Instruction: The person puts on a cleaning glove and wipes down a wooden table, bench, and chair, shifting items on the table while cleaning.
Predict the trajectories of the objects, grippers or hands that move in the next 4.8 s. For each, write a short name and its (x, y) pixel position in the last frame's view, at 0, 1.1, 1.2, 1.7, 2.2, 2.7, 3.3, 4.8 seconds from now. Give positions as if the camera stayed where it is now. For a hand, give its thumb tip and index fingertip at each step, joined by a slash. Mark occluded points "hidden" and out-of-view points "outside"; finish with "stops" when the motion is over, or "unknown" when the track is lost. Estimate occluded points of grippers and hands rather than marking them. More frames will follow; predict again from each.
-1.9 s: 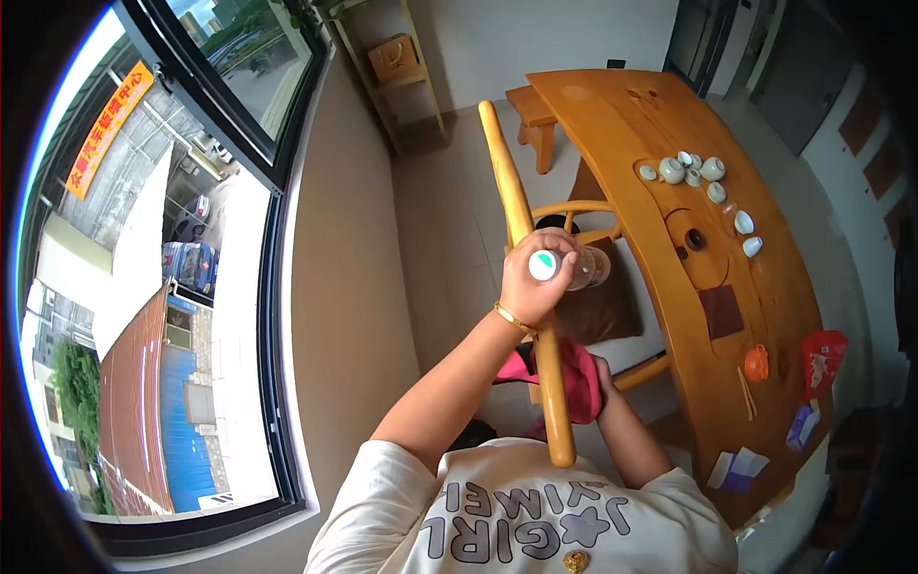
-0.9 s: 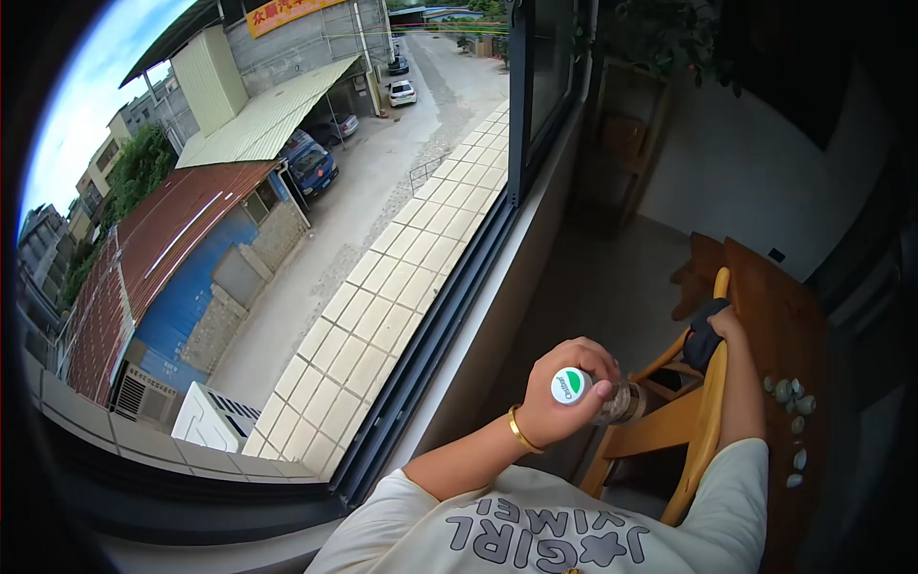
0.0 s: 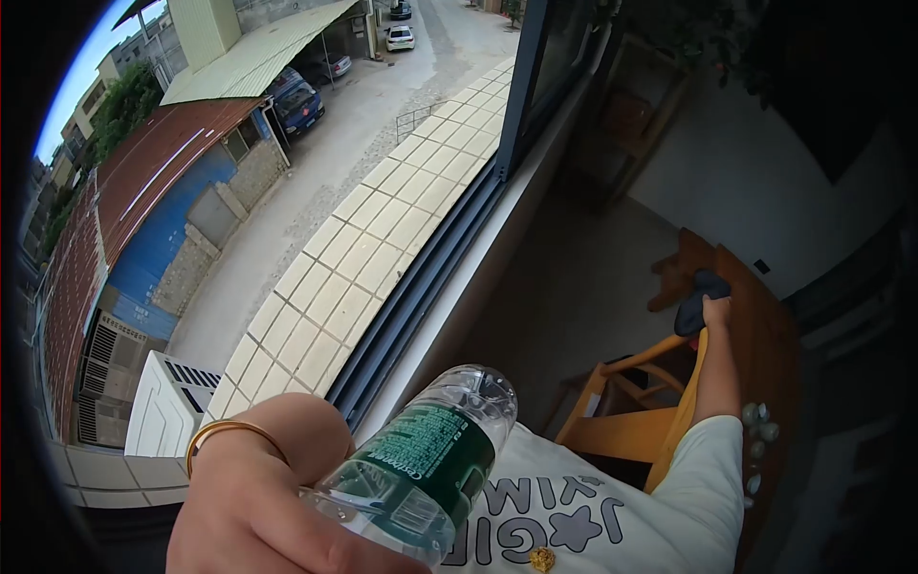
clear plastic bottle with green label: (416, 474) (318, 436) (320, 430) (324, 449) (351, 439) (559, 324) (705, 177) (690, 134)
pink and black cleaning glove: (699, 304) (699, 305) (699, 305) (699, 305) (699, 304) (698, 311) (696, 314) (681, 333)
right hand: (705, 296)/(726, 297) (706, 296)/(727, 299) (706, 295)/(726, 298) (706, 295)/(726, 298) (707, 295)/(727, 297) (703, 305)/(722, 300) (702, 316)/(721, 304) (685, 325)/(667, 327)

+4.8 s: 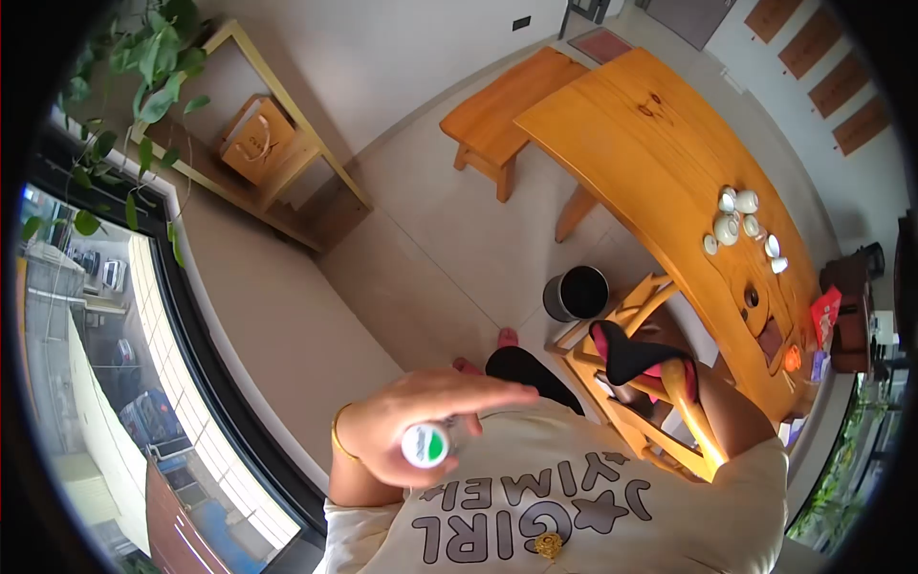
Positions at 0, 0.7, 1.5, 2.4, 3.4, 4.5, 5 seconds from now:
clear plastic bottle with green label: (427, 438) (443, 363) (493, 333) (466, 314) (327, 188) (397, 93) (389, 66)
pink and black cleaning glove: (638, 357) (598, 344) (654, 282) (613, 341) (546, 108) (584, 60) (583, 61)
left hand: (454, 462)/(521, 387) (454, 360)/(457, 328) (496, 337)/(505, 317) (483, 318)/(474, 288) (403, 174)/(403, 154) (426, 83)/(423, 83) (394, 67)/(395, 67)
right hand: (634, 348)/(618, 363) (602, 352)/(604, 340) (670, 274)/(685, 272) (596, 377)/(600, 376) (579, 137)/(594, 134) (571, 71)/(585, 63) (573, 71)/(593, 63)

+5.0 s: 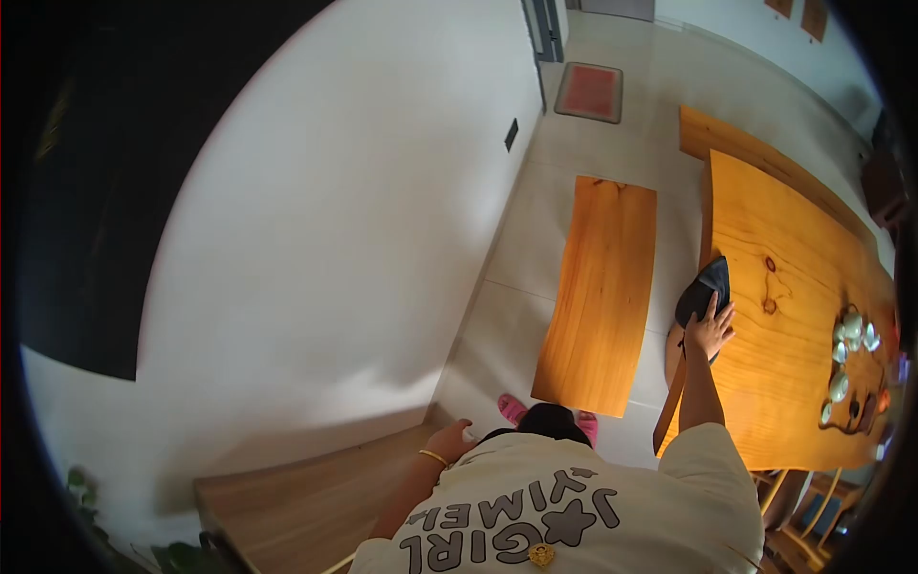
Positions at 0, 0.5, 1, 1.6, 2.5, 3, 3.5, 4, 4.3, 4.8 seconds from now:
clear plastic bottle with green label: (465, 436) (438, 423) (433, 334) (479, 210) (530, 88) (530, 86) (584, 38) outside outside outside
pink and black cleaning glove: (704, 291) (707, 281) (707, 217) (704, 159) (707, 158) (713, 148) (659, 64) (680, 28) outside (745, 21)
left hand: (476, 443)/(468, 422) (450, 425)/(442, 410) (442, 336)/(436, 326) (486, 214)/(486, 209) (530, 87)/(534, 89) (545, 97)/(548, 100) (600, 38)/(600, 42) (643, 0)/(644, 4) (675, 2)/(676, 5) (736, 0)/(736, 3)
right hand: (697, 317)/(718, 292) (699, 295)/(726, 279) (703, 240)/(720, 215) (704, 177)/(715, 154) (707, 165)/(725, 156) (705, 155)/(730, 151) (666, 64)/(667, 74) (686, 24)/(686, 33) outside/(697, 2) (747, 18)/(748, 26)

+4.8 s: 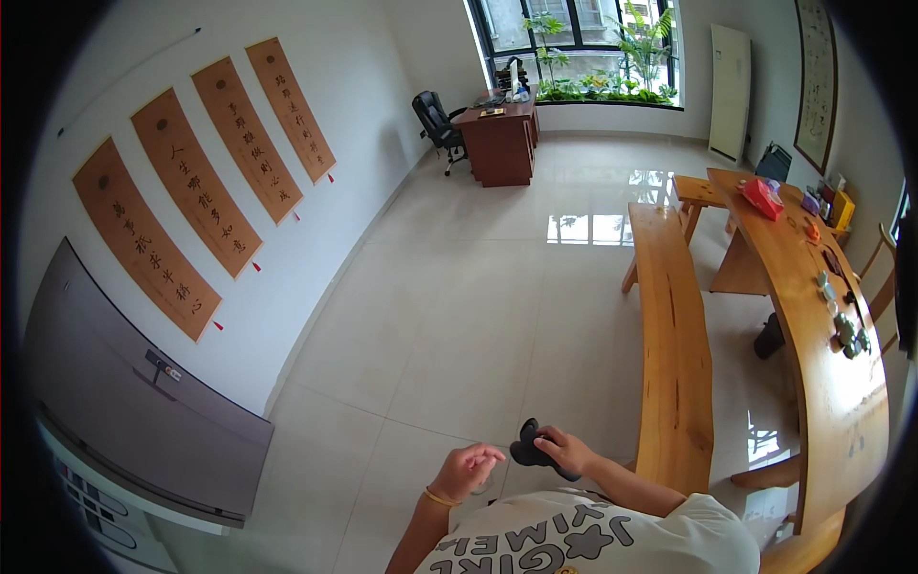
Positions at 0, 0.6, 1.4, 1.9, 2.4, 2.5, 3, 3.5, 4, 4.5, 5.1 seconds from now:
clear plastic bottle with green label: (465, 513) (445, 282) (465, 184) (508, 190) (519, 226) (515, 235) (513, 271) (528, 393) outside outside hidden
pink and black cleaning glove: (535, 448) (500, 344) (491, 238) (525, 220) (501, 269) (494, 277) (488, 373) (475, 467) hidden hidden hidden
left hand: (491, 463)/(501, 465) (413, 266)/(447, 284) (460, 181)/(459, 173) (489, 172)/(490, 167) (515, 204)/(524, 206) (515, 212)/(524, 215) (523, 271)/(533, 272) (544, 392)/(556, 396) outside outside unknown
right hand: (535, 441)/(535, 436) (490, 327)/(490, 346) (491, 225)/(480, 240) (530, 206)/(526, 217) (525, 262)/(524, 268) (518, 275)/(516, 278) (499, 376)/(499, 393) (469, 480)/(469, 480) (431, 501)/(426, 497) outside unknown

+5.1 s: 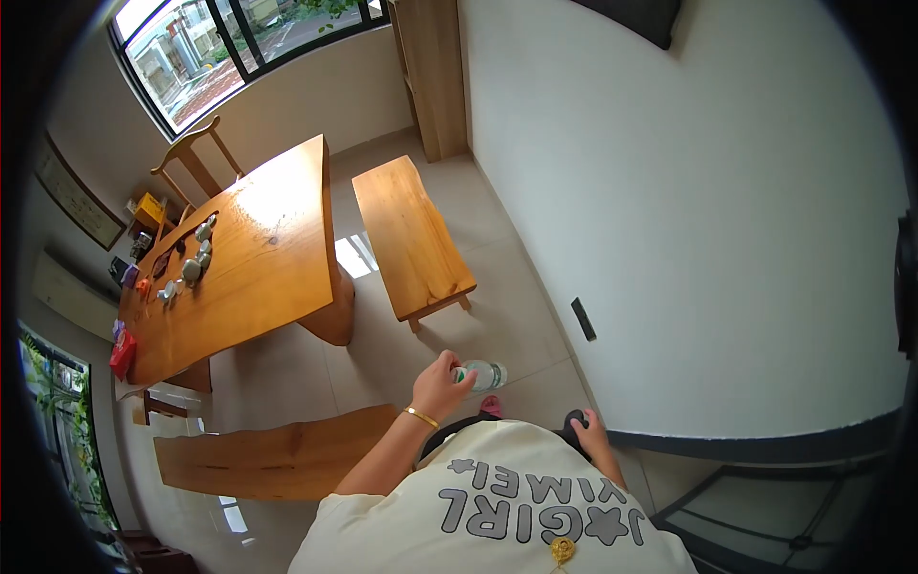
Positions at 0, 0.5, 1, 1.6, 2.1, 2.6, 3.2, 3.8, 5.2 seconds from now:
clear plastic bottle with green label: (480, 376) (519, 224) (467, 172) (455, 121) (435, 110) (368, 106) (320, 148) (264, 167) hidden
pink and black cleaning glove: (575, 428) (527, 227) (461, 164) (476, 128) (457, 111) (391, 115) (341, 139) (295, 156) (386, 102)
left hand: (475, 374)/(456, 368) (527, 227)/(511, 216) (457, 176)/(447, 173) (404, 115)/(400, 118) (400, 114)/(395, 123) (380, 127)/(377, 137) (416, 137)/(419, 143) (423, 127)/(427, 132) (409, 110)/(408, 118)
right hand: (573, 422)/(586, 410) (522, 241)/(519, 218) (470, 177)/(459, 171) (465, 116)/(473, 117) (437, 107)/(447, 110) (383, 104)/(387, 111) (326, 145)/(335, 143) (290, 153)/(295, 156) (384, 95)/(385, 102)

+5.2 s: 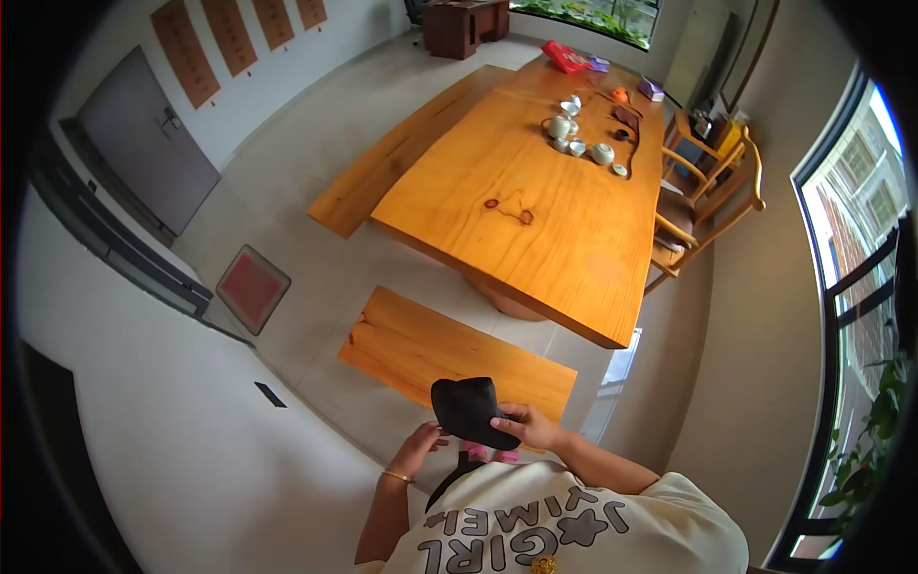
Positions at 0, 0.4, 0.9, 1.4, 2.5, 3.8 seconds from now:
pink and black cleaning glove: (472, 410) (427, 452) (307, 380) (274, 326) (177, 187) (245, 93)
left hand: (435, 431)/(442, 426) (411, 456)/(404, 460) (284, 372)/(285, 360) (248, 353)/(256, 335) (178, 259)/(181, 264) (223, 185)/(224, 190)
right hand: (493, 422)/(482, 415) (449, 439)/(435, 429) (322, 399)/(324, 405) (273, 334)/(277, 329) (175, 191)/(175, 188) (245, 92)/(246, 92)

